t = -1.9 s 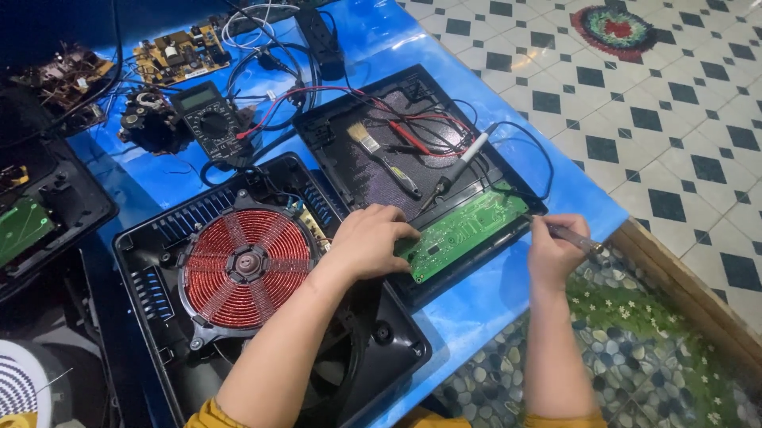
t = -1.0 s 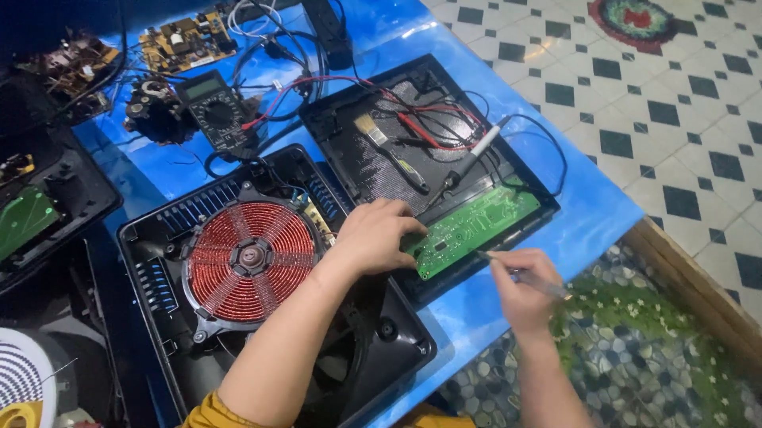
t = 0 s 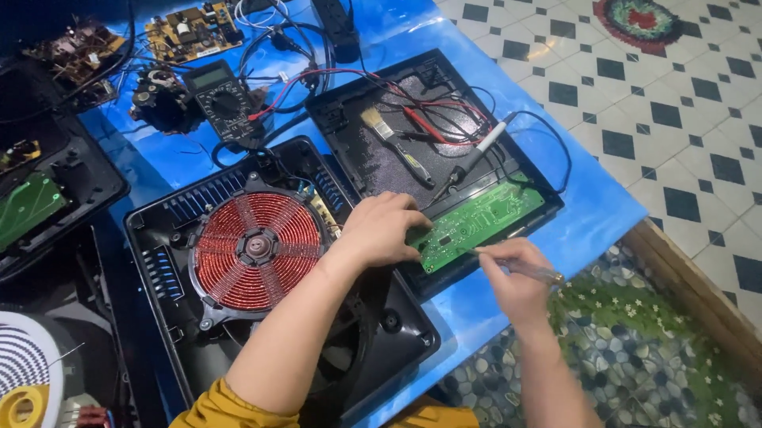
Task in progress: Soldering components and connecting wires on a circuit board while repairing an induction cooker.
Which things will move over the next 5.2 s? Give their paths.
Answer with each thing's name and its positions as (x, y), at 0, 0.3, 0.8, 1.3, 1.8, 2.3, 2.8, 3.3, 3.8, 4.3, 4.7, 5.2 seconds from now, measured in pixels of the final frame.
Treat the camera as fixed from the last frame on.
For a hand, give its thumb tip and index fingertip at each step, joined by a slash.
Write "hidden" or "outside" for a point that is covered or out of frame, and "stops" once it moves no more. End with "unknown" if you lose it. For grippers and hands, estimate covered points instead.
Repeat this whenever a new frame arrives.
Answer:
clear-handled tester screwdriver: (523, 267) (516, 254) (525, 238) (526, 234) (499, 267) (498, 270) (509, 265) (514, 270) (496, 284) (493, 275) (487, 271) (482, 252)
right hand: (489, 252)/(496, 253) (484, 242)/(492, 243) (491, 231)/(498, 231) (488, 231)/(495, 230) (462, 258)/(470, 262) (460, 259)/(470, 264) (475, 255)/(485, 257) (479, 256)/(482, 260) (465, 265)/(470, 273) (458, 260)/(463, 267) (453, 259)/(460, 266) (453, 240)/(462, 245)

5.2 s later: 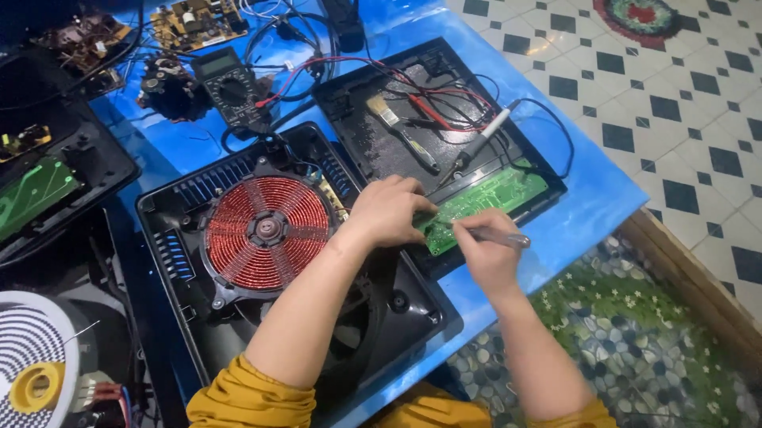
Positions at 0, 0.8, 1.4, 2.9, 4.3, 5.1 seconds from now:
clear-handled tester screwdriver: (487, 234) (523, 234) (508, 258) (539, 225) hidden (458, 266)
left hand: (421, 242)/(430, 213) (419, 242)/(427, 213) (419, 240)/(427, 212) (418, 241)/(427, 212) outside outside
right hand: (459, 224)/(467, 228) (495, 223)/(500, 226) (483, 241)/(487, 244) (510, 211)/(515, 211) (544, 209)/(536, 220) (456, 291)/(450, 268)

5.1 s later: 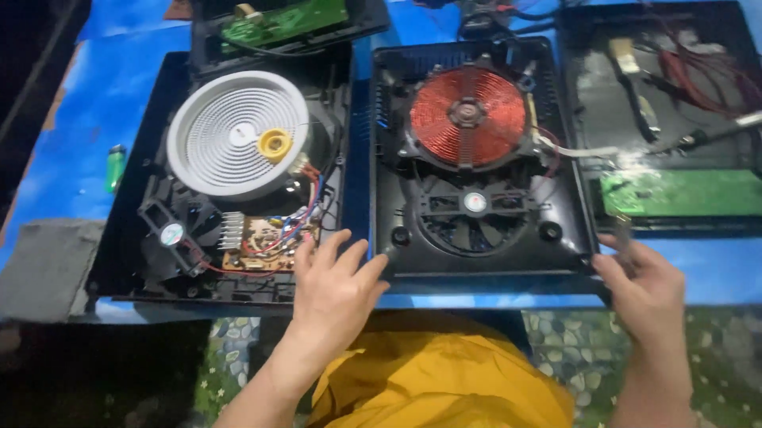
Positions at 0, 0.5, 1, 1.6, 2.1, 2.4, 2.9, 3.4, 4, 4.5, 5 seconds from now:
clear-handled tester screwdriver: (623, 241) (625, 240) (691, 283) (730, 314) (708, 307) (699, 300) (703, 281) (710, 288) (707, 287) (686, 292) outside
left hand: (381, 283)/(380, 259) (385, 274)/(382, 264) (389, 288)/(376, 275) outside outside outside unknown
right hand: (604, 264)/(609, 241) (595, 249)/(600, 234) (676, 270)/(640, 259) (695, 313)/(680, 299) (677, 309)/(665, 299) (670, 303)/(661, 294) (673, 293)/(666, 282) (676, 300)/(670, 288) (674, 301)/(669, 291) (650, 307)/(648, 295) (730, 306)/(720, 285)

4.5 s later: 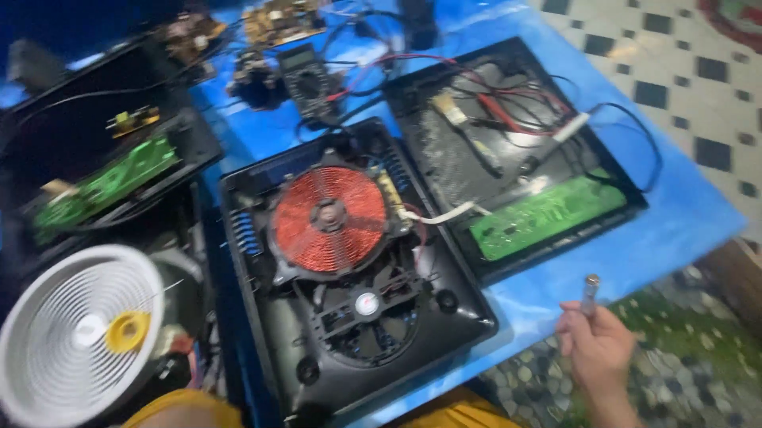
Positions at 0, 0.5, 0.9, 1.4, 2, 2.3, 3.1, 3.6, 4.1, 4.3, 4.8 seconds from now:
clear-handled tester screwdriver: (588, 302) (652, 283) (728, 235) (577, 240) (645, 268) (576, 295) (543, 278) stops
white and grey soldering iron: (547, 149) (547, 149) (547, 149) (547, 149) (547, 149) (547, 149) (547, 149) (549, 143) (618, 136) (611, 163) (592, 191)
right hand: (570, 316)/(565, 305) (624, 300)/(610, 283) (677, 231)/(655, 226) (531, 250)/(537, 241) (588, 247)/(601, 247) (574, 281)/(568, 270) (619, 212)/(618, 198) (524, 141)/(555, 131) (617, 123)/(623, 114) (630, 136)/(614, 145) (581, 196)/(589, 176)

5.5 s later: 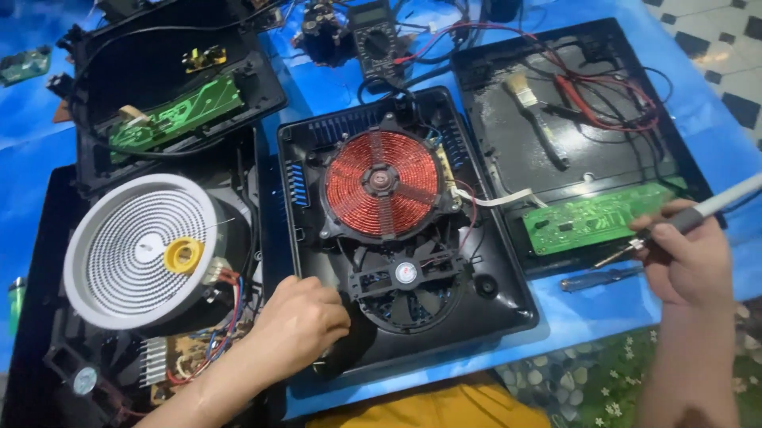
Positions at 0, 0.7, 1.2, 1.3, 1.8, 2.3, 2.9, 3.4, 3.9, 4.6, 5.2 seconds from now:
white and grey soldering iron: (687, 219) (703, 192) (685, 182) (697, 188) (673, 202) (684, 209) (726, 203) (702, 198) (683, 193) (674, 195) (675, 196)
left hand: (343, 330)/(341, 326) (566, 191)/(559, 186) (559, 182)/(561, 180) (565, 166)/(562, 163) (615, 191)/(610, 189) (605, 190)/(603, 192) (564, 180)/(563, 173) (549, 198)/(549, 193) (547, 200)/(544, 196) (533, 200)/(534, 199) (534, 200)/(532, 199)
right hand: (659, 232)/(672, 207) (625, 185)/(646, 185) (608, 181)/(640, 173) (620, 180)/(647, 180) (597, 196)/(608, 189) (608, 192)/(613, 198) (718, 199)/(657, 187) (672, 177)/(656, 186) (614, 182)/(634, 184) (603, 192)/(626, 190) (602, 192)/(622, 191)

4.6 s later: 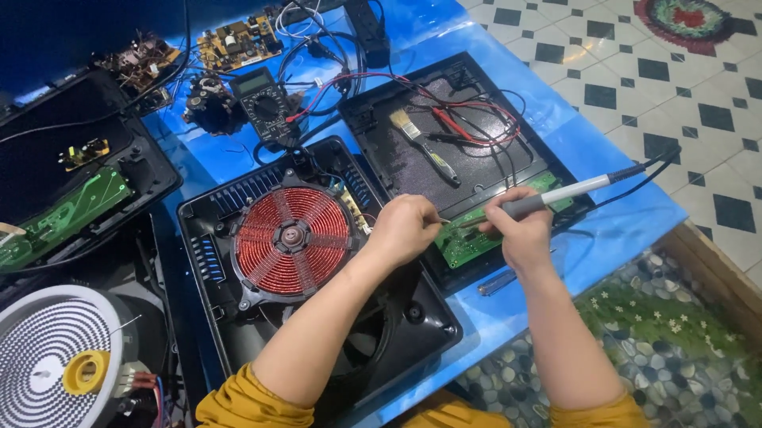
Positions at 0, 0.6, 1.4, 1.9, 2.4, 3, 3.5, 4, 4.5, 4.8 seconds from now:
white and grey soldering iron: (529, 204) (529, 205) (546, 203) (542, 206) (540, 206) (553, 203) stops
left hand: (435, 229)/(436, 227) (436, 228)/(434, 228) (438, 216)/(440, 213) (442, 215)/(443, 212) (443, 216)/(444, 214) (455, 207)/(457, 205) stops
right hand: (490, 208)/(506, 203) (490, 208)/(503, 204) (504, 202)/(520, 198) (503, 205)/(516, 201) (500, 206)/(511, 201) (515, 201)/(526, 196) (514, 202)/(524, 196) (522, 198)/(536, 192) stops

